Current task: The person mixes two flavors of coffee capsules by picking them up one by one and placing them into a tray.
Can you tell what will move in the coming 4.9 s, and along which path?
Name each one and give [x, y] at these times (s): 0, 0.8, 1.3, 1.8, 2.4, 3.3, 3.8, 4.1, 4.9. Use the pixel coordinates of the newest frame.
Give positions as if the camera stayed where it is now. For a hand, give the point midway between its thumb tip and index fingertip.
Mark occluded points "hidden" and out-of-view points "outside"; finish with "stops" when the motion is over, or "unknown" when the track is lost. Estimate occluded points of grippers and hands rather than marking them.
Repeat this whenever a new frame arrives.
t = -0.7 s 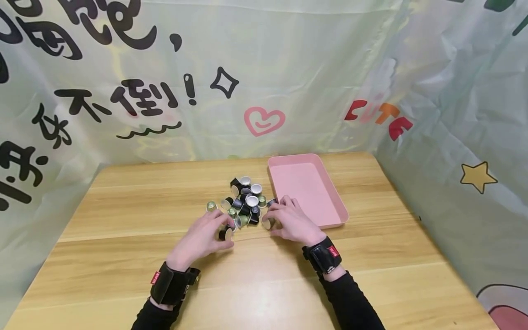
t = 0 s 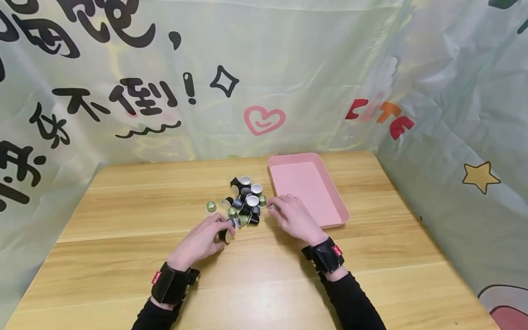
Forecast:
green coffee capsule: [271, 208] [302, 199] [301, 203] [299, 208] stops
black coffee capsule: [224, 237] [222, 237] [223, 238] [223, 238] [223, 238] [219, 239] [219, 238] [224, 234] [243, 217]
left hand: [232, 243] [230, 243] [230, 232] [227, 216] [231, 237] [228, 246] [228, 245] [233, 241] [251, 220]
right hand: [272, 211] [301, 201] [304, 204] [308, 192] [310, 184] stops

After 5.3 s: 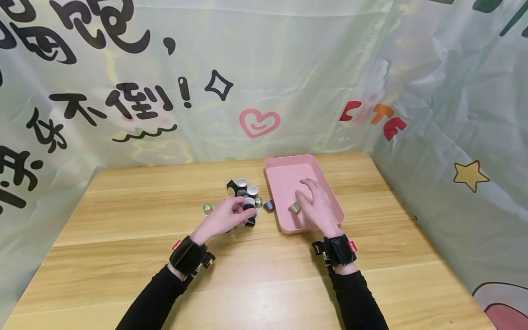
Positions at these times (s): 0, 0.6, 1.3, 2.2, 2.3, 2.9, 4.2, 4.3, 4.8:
black coffee capsule: [249, 207] [270, 192] [276, 166] stops
left hand: [258, 211] [280, 194] [237, 200] unknown
right hand: [304, 187] [304, 187] [301, 187] [281, 195] [276, 196] [268, 206] [273, 210] stops

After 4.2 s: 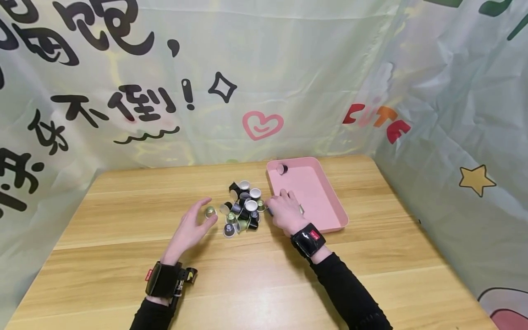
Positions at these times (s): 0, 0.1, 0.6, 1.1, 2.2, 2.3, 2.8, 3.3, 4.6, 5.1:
blue-gray coffee capsule: [270, 211] [270, 211] [268, 207] [281, 192] [286, 177] [283, 188] stops
green coffee capsule: [210, 211] [210, 211] [210, 211] [210, 211] [210, 211] [210, 211] [210, 211] [210, 211] [210, 213] [204, 226]
right hand: [276, 213] [276, 213] [276, 209] [280, 195] [287, 180] [288, 179] [286, 182] [292, 195] [298, 193] [299, 193]

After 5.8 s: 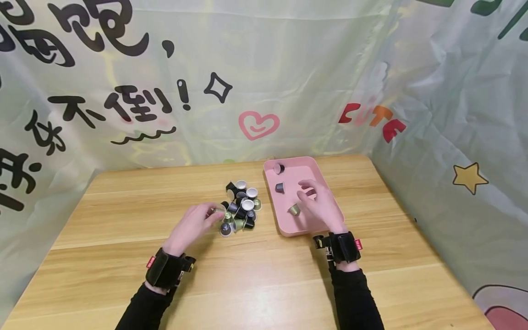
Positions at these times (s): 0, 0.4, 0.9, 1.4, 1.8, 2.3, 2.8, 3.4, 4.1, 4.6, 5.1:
green coffee capsule: [218, 212] [243, 204] [263, 200] [283, 196] stops
left hand: [227, 215] [255, 211] [271, 201] [272, 192] [253, 198] [224, 202] [209, 204] stops
right hand: [303, 188] [310, 187] [308, 187] [308, 188] [306, 188] [297, 190] [286, 195] [264, 210] [254, 222] [253, 226] [254, 230]

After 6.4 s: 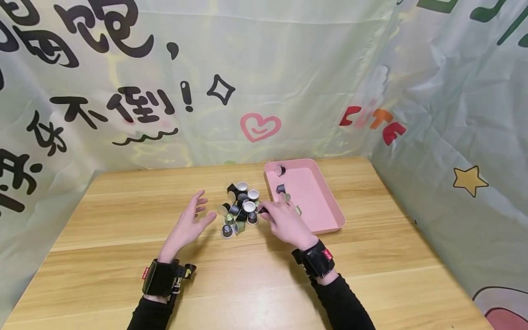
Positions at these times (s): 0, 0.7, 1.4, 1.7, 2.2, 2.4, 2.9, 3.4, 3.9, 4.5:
black coffee capsule: [262, 210] [286, 193] [296, 178] [295, 176] [295, 186] stops
right hand: [264, 213] [285, 196] [298, 181] [299, 179] [296, 175] [296, 185] [291, 199] stops

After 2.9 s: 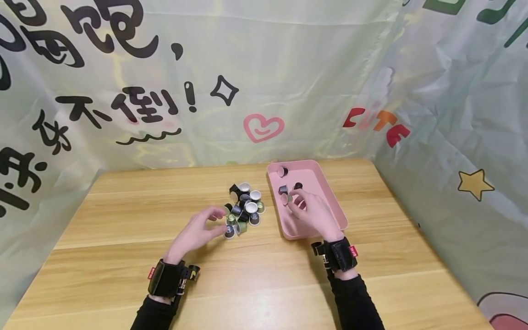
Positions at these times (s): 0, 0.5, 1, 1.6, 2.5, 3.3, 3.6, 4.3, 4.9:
blue-gray coffee capsule: [229, 232] [229, 230] [229, 230] [230, 232] [226, 241] [225, 242] [226, 240] [238, 220] [262, 206]
left hand: [229, 223] [233, 229] [231, 233] [232, 238] [230, 248] [233, 247] [236, 243] [252, 224] [275, 211]
right hand: [293, 200] [292, 202] [291, 203] [291, 203] [297, 200] [306, 197] stops

